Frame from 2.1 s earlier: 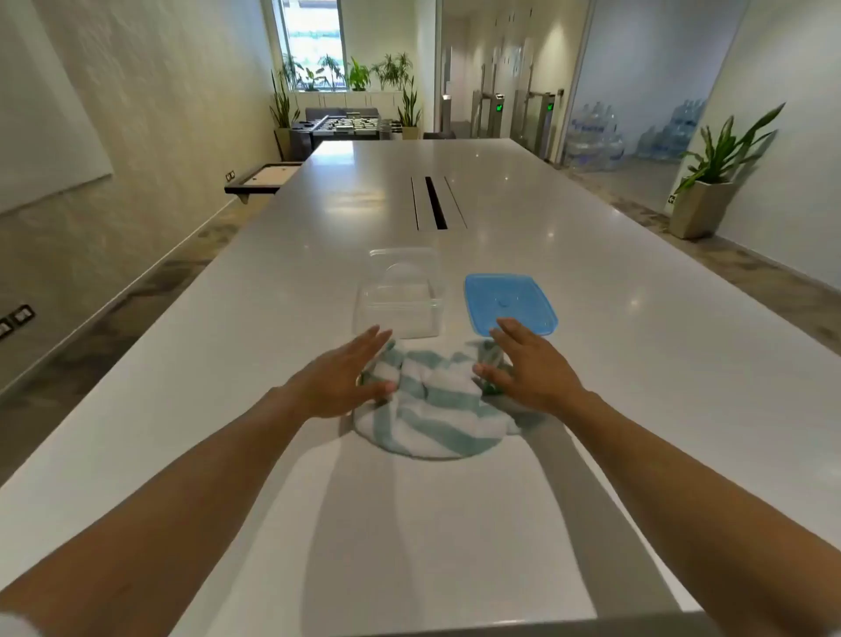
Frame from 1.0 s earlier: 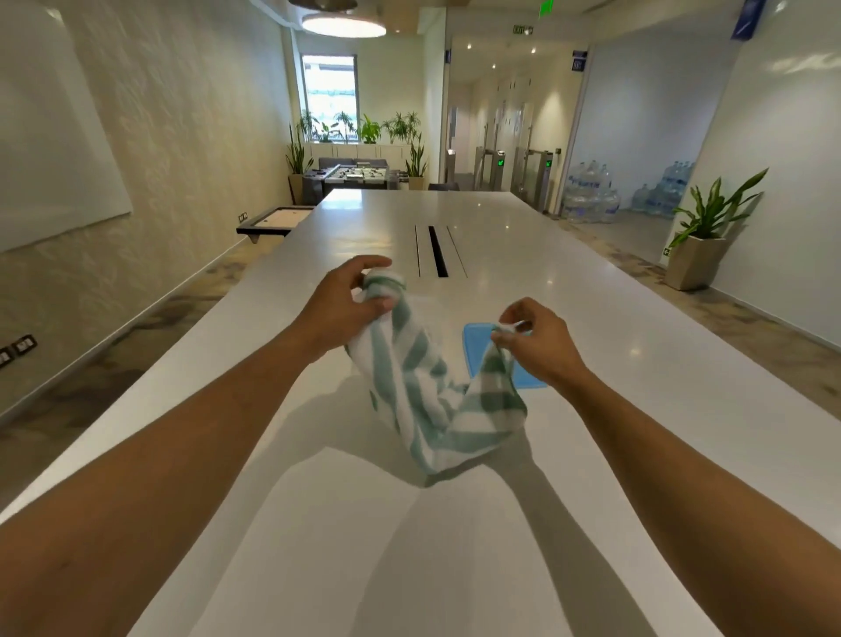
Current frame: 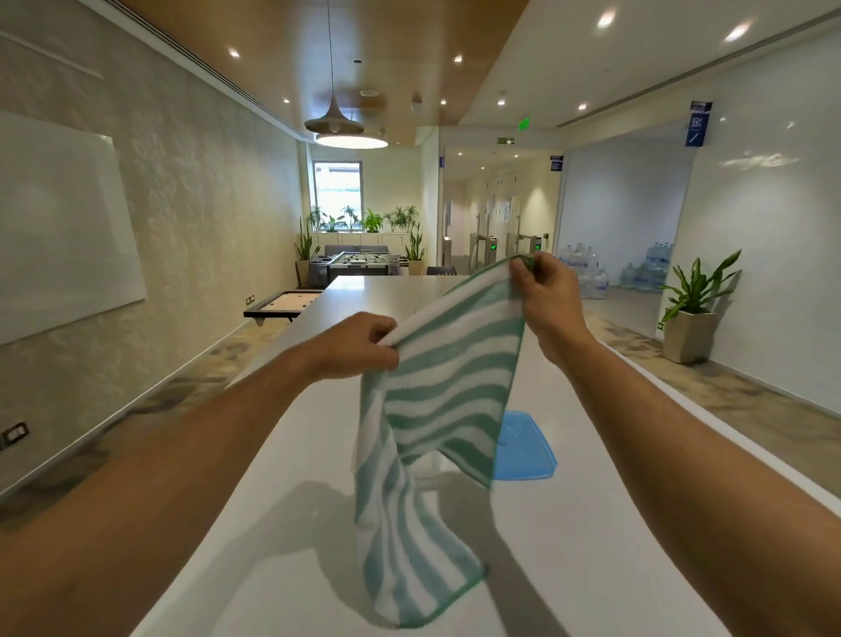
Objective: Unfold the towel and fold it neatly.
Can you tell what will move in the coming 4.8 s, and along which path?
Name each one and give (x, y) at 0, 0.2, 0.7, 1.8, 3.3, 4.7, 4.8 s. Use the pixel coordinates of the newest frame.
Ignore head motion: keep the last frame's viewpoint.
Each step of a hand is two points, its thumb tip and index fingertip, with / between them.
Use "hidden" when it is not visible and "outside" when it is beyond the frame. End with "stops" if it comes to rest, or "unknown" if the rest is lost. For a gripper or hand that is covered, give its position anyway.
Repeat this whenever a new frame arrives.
green and white striped towel: (434, 420) (454, 412) (445, 389) (412, 406) (449, 393) (437, 383) (432, 380)
left hand: (399, 362)/(404, 357) (379, 382)/(378, 373) (317, 306)/(298, 309) (379, 301)/(382, 287) (392, 343)/(375, 386) (365, 290)/(363, 271) (359, 284)/(359, 278)
right hand: (514, 258)/(506, 266) (561, 247)/(552, 253) (592, 268)/(584, 281) (434, 290)/(438, 280) (477, 254)/(470, 253) (530, 275)/(522, 259) (525, 279)/(516, 268)

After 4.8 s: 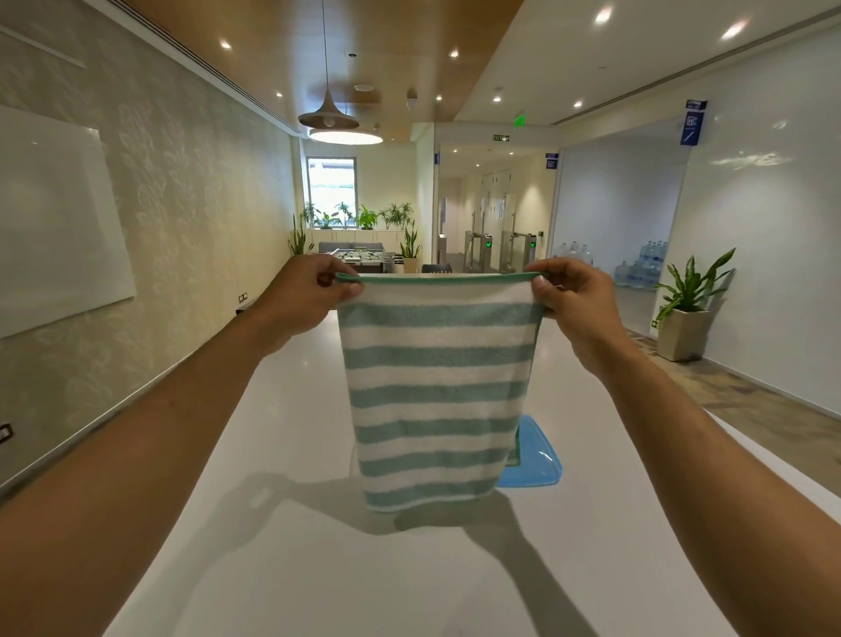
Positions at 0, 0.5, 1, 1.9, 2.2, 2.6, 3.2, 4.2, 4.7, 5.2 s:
green and white striped towel: (439, 389) (424, 414) (431, 399) (430, 454) (428, 416) (442, 438) (419, 420) (433, 374) (428, 395) (414, 412)
left hand: (360, 285)/(360, 278) (355, 272)/(351, 260) (349, 270)/(343, 255) (347, 294)/(342, 291) (406, 278)/(411, 276) (418, 296)/(432, 278) (429, 280)/(428, 270) (331, 278)/(324, 278) (320, 327)/(312, 326) (431, 322)/(432, 321)
right hand: (536, 280)/(526, 269) (502, 296)/(492, 283) (520, 283)/(517, 269) (516, 304)/(511, 291) (450, 287)/(453, 271) (428, 280)/(441, 270) (425, 300)/(436, 259) (532, 386)/(530, 389) (532, 348)/(537, 355) (436, 319)/(438, 346)

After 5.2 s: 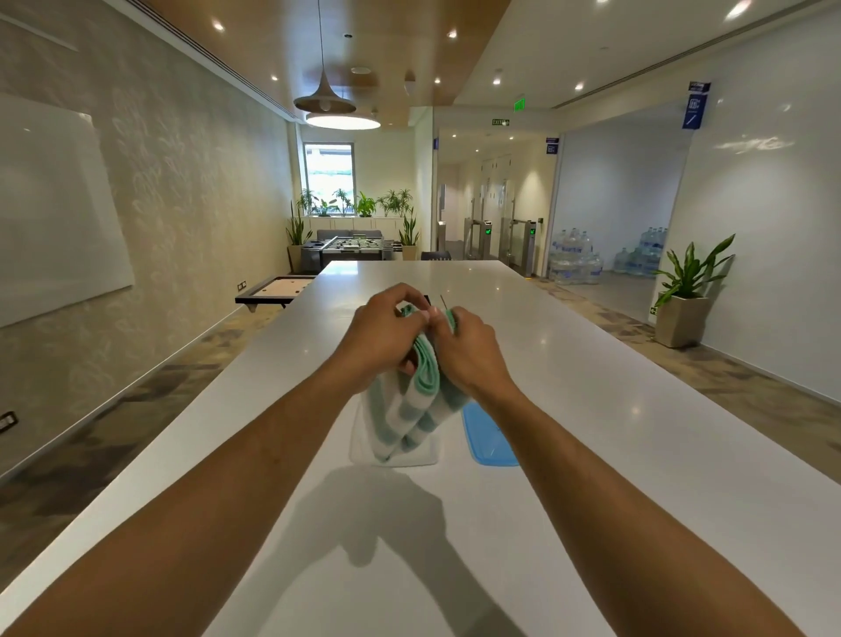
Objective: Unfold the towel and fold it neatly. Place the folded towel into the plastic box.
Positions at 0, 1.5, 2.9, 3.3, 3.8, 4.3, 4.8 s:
green and white striped towel: (410, 391) (419, 371) (392, 392) (397, 395) stops
left hand: (427, 304)/(428, 303) (408, 344)/(398, 342) (364, 391)/(365, 395) stops
right hand: (432, 301)/(434, 328) (448, 342)/(454, 340) (407, 401)/(424, 380) (374, 419)/(384, 399) (371, 405)/(374, 397) (494, 425)/(524, 413) (494, 425)/(521, 413)

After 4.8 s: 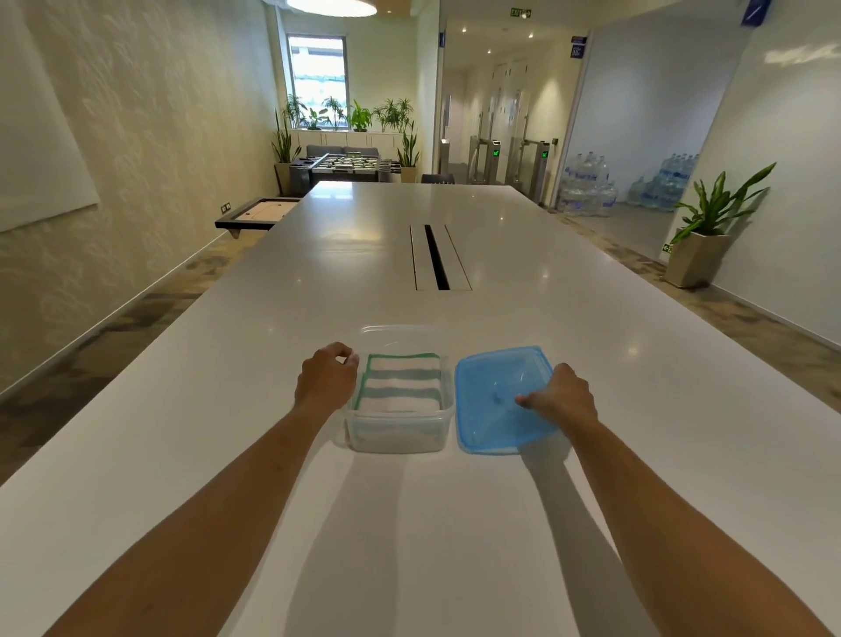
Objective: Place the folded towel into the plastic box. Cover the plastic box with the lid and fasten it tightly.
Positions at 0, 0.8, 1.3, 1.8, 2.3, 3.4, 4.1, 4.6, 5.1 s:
blue plastic lid: (507, 399) (438, 294) (406, 338) (403, 361) (402, 367) (401, 370) stops
left hand: (353, 352)/(352, 354) (399, 275)/(404, 270) (361, 308)/(367, 311) (358, 335)/(359, 351) (358, 342)/(359, 364) (358, 345)/(352, 329) (369, 319)/(367, 335) (366, 325)/(365, 338) (370, 316)/(374, 328)
right hand: (516, 400)/(550, 385) (390, 324)/(401, 286) (456, 324)/(460, 332) (449, 342)/(453, 343) (444, 347)/(451, 350) (445, 354)/(446, 339) (438, 333)/(440, 331) (442, 327)/(435, 326) (441, 324)/(434, 326)

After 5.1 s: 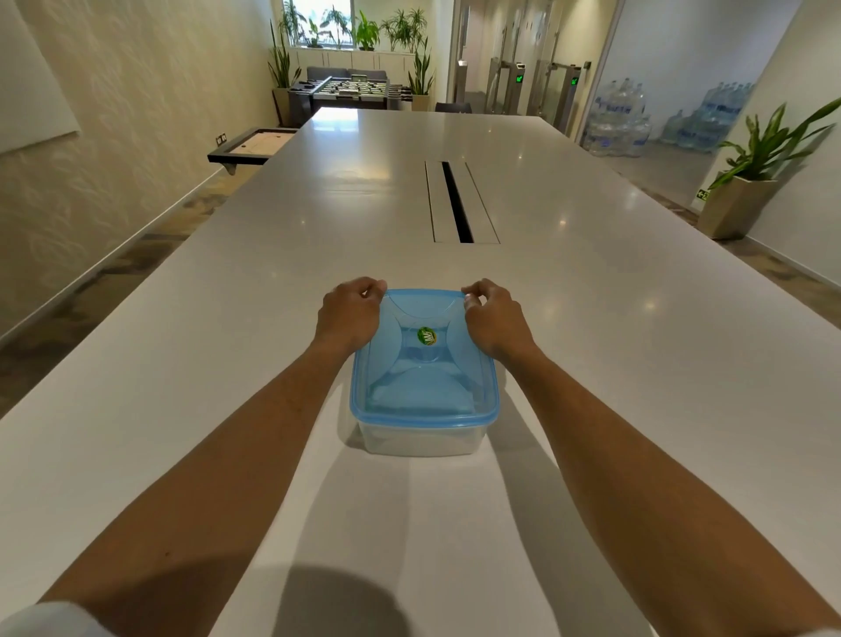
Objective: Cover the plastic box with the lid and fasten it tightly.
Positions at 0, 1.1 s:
left hand: (381, 280)/(385, 295) (351, 264)/(346, 260)
right hand: (470, 293)/(461, 294) (496, 263)/(511, 262)

